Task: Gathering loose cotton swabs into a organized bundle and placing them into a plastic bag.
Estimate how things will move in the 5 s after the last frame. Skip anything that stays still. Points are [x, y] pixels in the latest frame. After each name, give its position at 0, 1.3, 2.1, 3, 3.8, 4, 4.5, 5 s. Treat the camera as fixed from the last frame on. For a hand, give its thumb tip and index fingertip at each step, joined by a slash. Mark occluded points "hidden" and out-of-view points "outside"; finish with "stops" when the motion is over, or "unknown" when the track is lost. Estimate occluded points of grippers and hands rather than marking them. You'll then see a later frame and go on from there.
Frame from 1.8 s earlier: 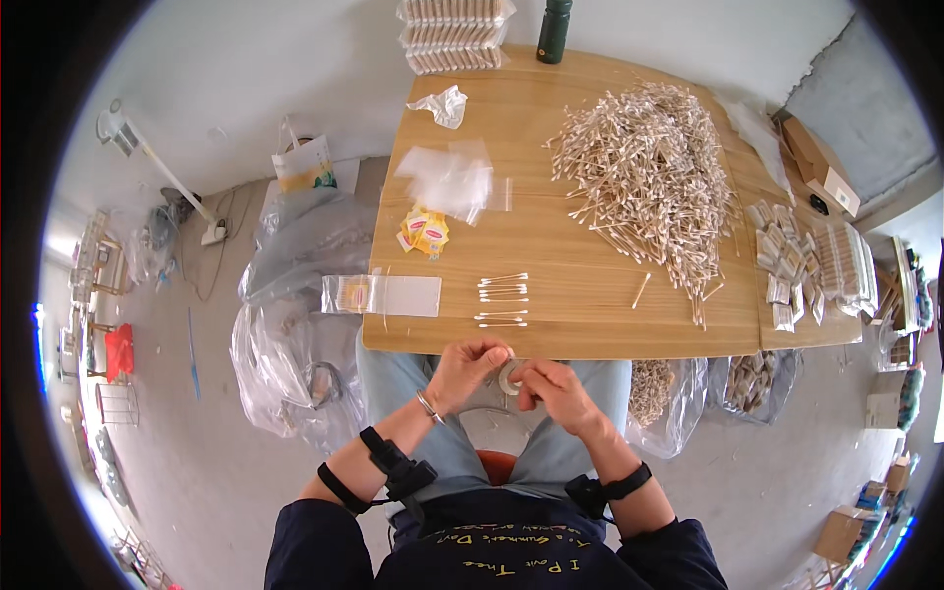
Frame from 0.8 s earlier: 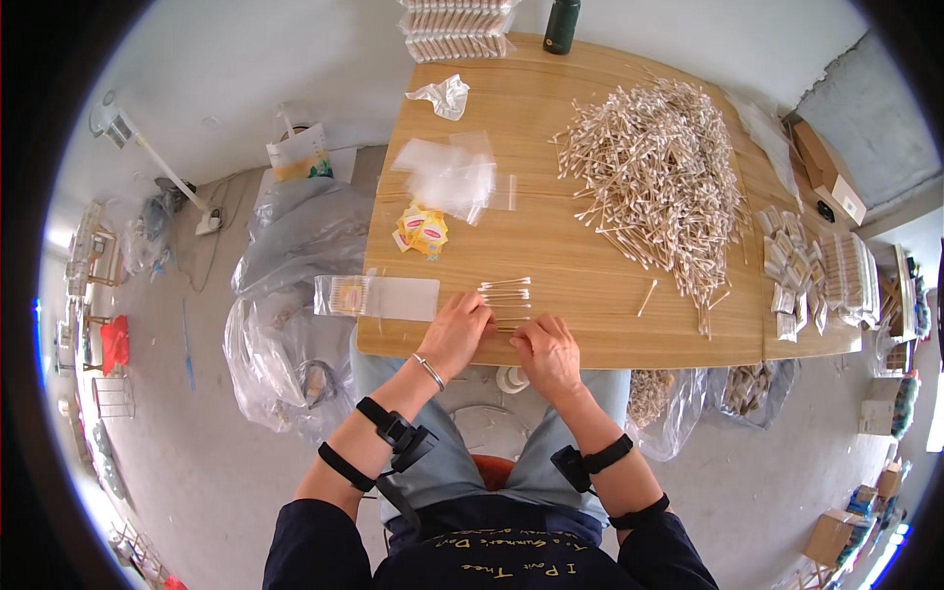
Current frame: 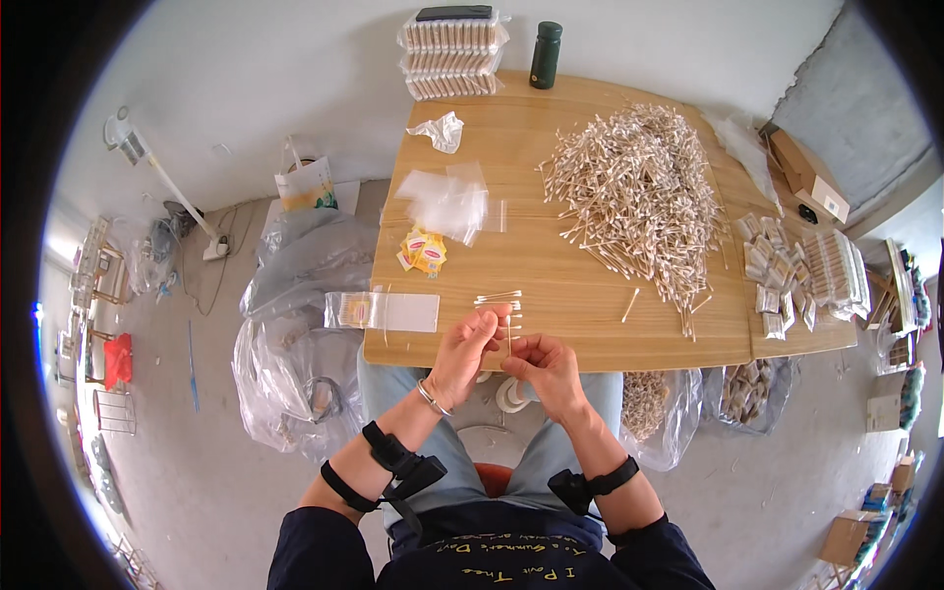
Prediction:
bundle of cotton swabs: [499, 307] [499, 307] [497, 313] [501, 315] [506, 323] stops
wooden cotton swab: [509, 335] [516, 379] hidden hidden hidden hidden hidden hidden
left hand: [493, 316]/[505, 317] [508, 376]/[506, 375] [492, 336]/[477, 287] [509, 338]/[501, 298] [514, 331]/[502, 293] [512, 334]/[502, 305] [516, 287]/[520, 267] [494, 311]/[499, 297]
right hand: [506, 360]/[511, 345] [527, 374]/[530, 379] [629, 365]/[630, 363] [587, 303]/[599, 294] [602, 273]/[605, 265] [537, 294]/[532, 281] [595, 279]/[597, 261] [562, 298]/[563, 276]

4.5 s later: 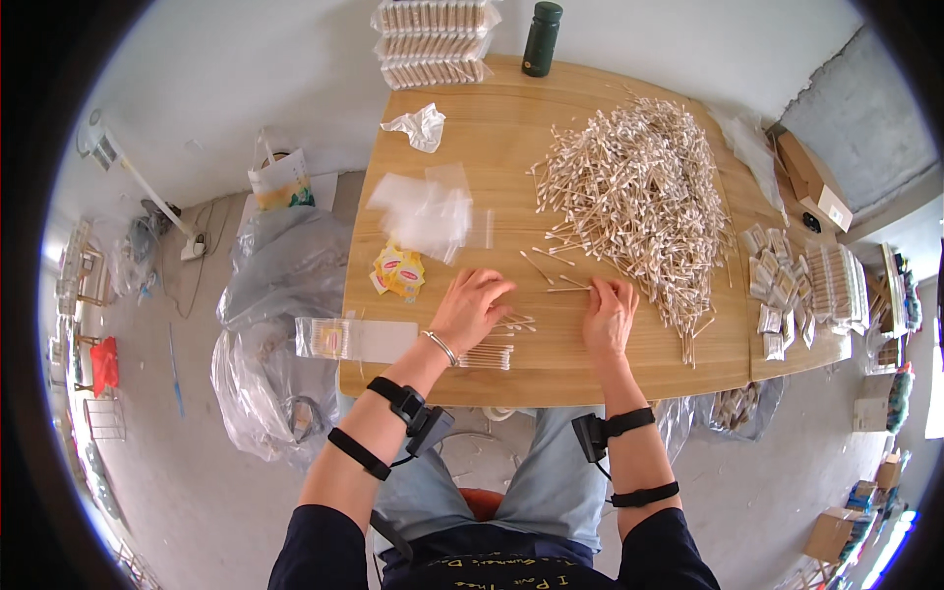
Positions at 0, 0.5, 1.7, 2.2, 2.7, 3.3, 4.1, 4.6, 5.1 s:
left hand: [505, 308]/[510, 286] [481, 334]/[487, 318] [510, 377]/[494, 322] [492, 344]/[470, 294] [482, 336]/[457, 291] [460, 334]/[452, 293] [474, 355]/[474, 333] [464, 350]/[449, 315] [460, 347]/[449, 315]
right hand: [592, 295]/[595, 276] [555, 319]/[557, 295] [560, 271]/[558, 269] [554, 302]/[546, 283] [529, 314]/[522, 291] [511, 347]/[516, 309] [531, 332]/[525, 319] [534, 329]/[529, 321] [513, 327]/[511, 324]

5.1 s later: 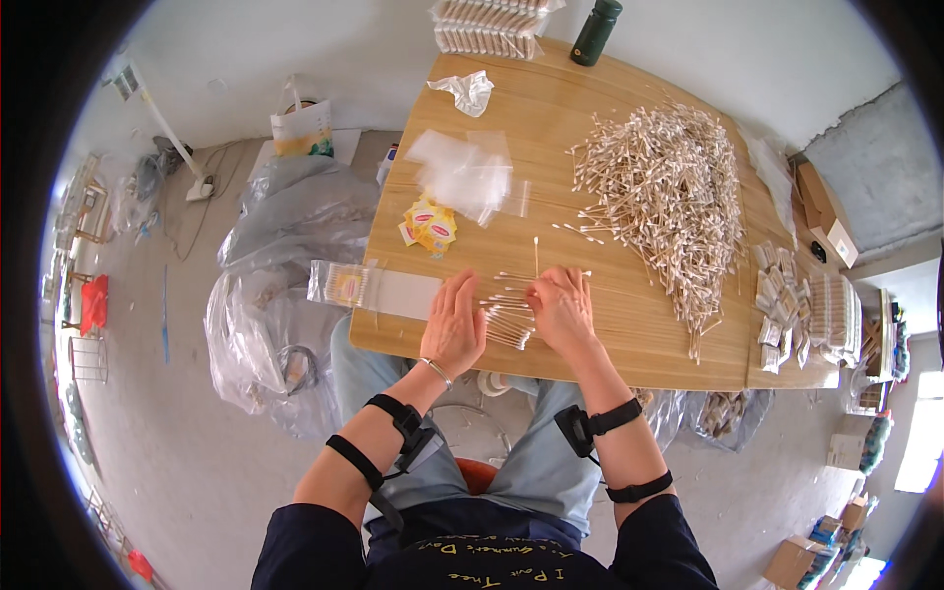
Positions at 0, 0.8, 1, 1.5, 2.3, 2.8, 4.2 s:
left hand: [478, 312]/[473, 278] [494, 323]/[486, 284] [509, 342]/[494, 285] [509, 343]/[491, 279] [508, 338]/[489, 273] [505, 334]/[490, 276] [498, 328]/[480, 270]
right hand: [533, 299]/[532, 296] [580, 286]/[578, 275] [586, 277]/[585, 272] [528, 262]/[529, 256] [537, 291]/[535, 285] [525, 311]/[524, 309] [547, 311]/[551, 307]

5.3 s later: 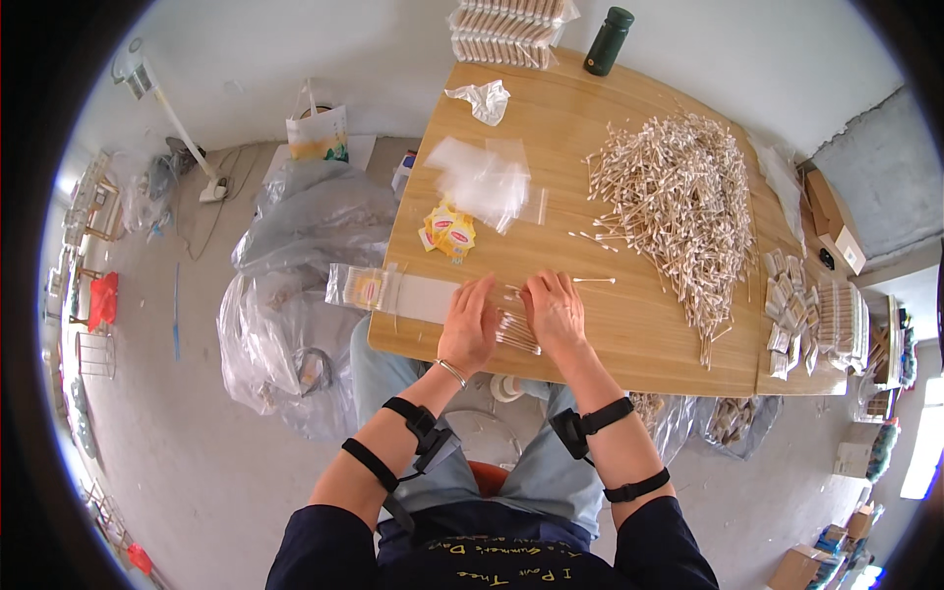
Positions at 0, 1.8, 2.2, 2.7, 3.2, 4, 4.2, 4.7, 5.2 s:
left hand: [493, 310]/[491, 278] [495, 353]/[498, 346] [480, 294]/[477, 268] [491, 296]/[486, 269] [495, 295]/[498, 269] [489, 296]/[494, 266] [486, 295]/[494, 266] [479, 290]/[488, 263] [489, 297]/[495, 267]
right hand: [525, 294]/[528, 290] [532, 357]/[532, 358] [526, 312]/[528, 306] [533, 310]/[533, 288] [558, 301]/[559, 278] [540, 312]/[559, 281] [544, 304]/[551, 278] [509, 346]/[539, 288] [537, 313]/[551, 280]

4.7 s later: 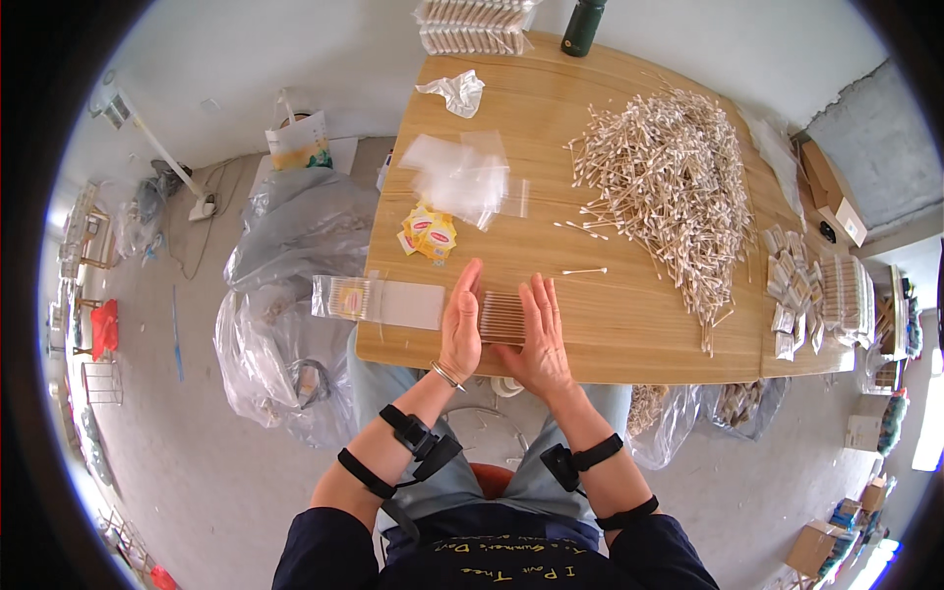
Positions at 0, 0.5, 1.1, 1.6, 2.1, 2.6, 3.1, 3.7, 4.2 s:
left hand: [462, 293]/[472, 262] [472, 299]/[479, 266] [465, 289]/[476, 263] [512, 372]/[503, 331] [526, 371]/[502, 325] [526, 361]/[500, 317] [528, 350]/[500, 309] [529, 343]/[502, 300] [528, 335]/[502, 297]
right hand: [500, 346]/[525, 285] [526, 310]/[538, 275] [481, 358]/[524, 295] [503, 348]/[524, 291] unknown

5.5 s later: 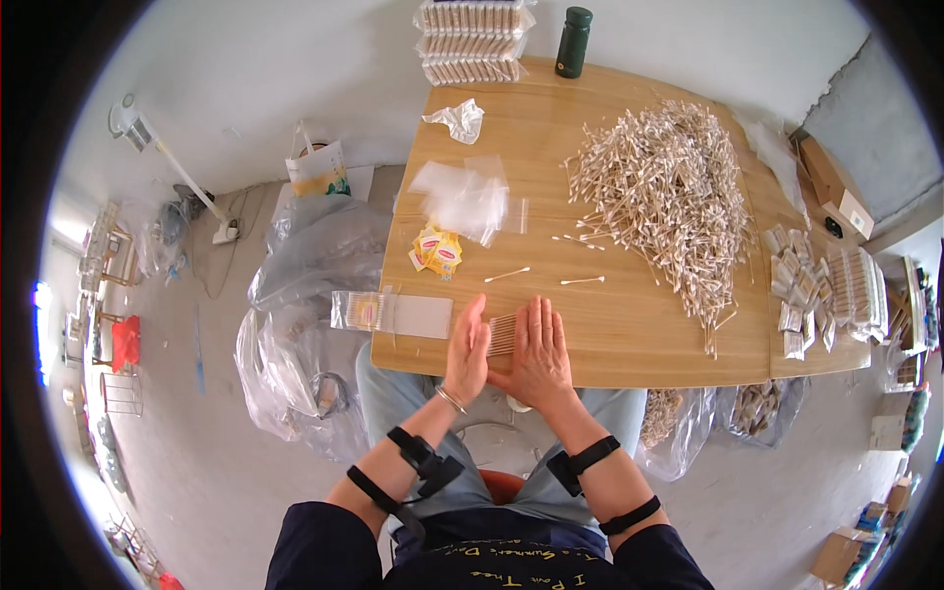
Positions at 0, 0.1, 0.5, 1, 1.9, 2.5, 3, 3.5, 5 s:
bundle of cotton swabs: [503, 335] [503, 334] [501, 338] [498, 337] [492, 340] [449, 322] [416, 316] [402, 319] [375, 311]
clear plastic bag with yellow label: [361, 311] [361, 311] [361, 311] [361, 311] [361, 311] [361, 311] [361, 311] [384, 320] [373, 311]
left hand: [490, 319]/[485, 293] [485, 321]/[480, 292] [473, 315]/[482, 289] [474, 326]/[480, 297] [463, 325]/[476, 300] [414, 304]/[437, 281] [382, 300]/[399, 278] [368, 302]/[366, 282] unknown

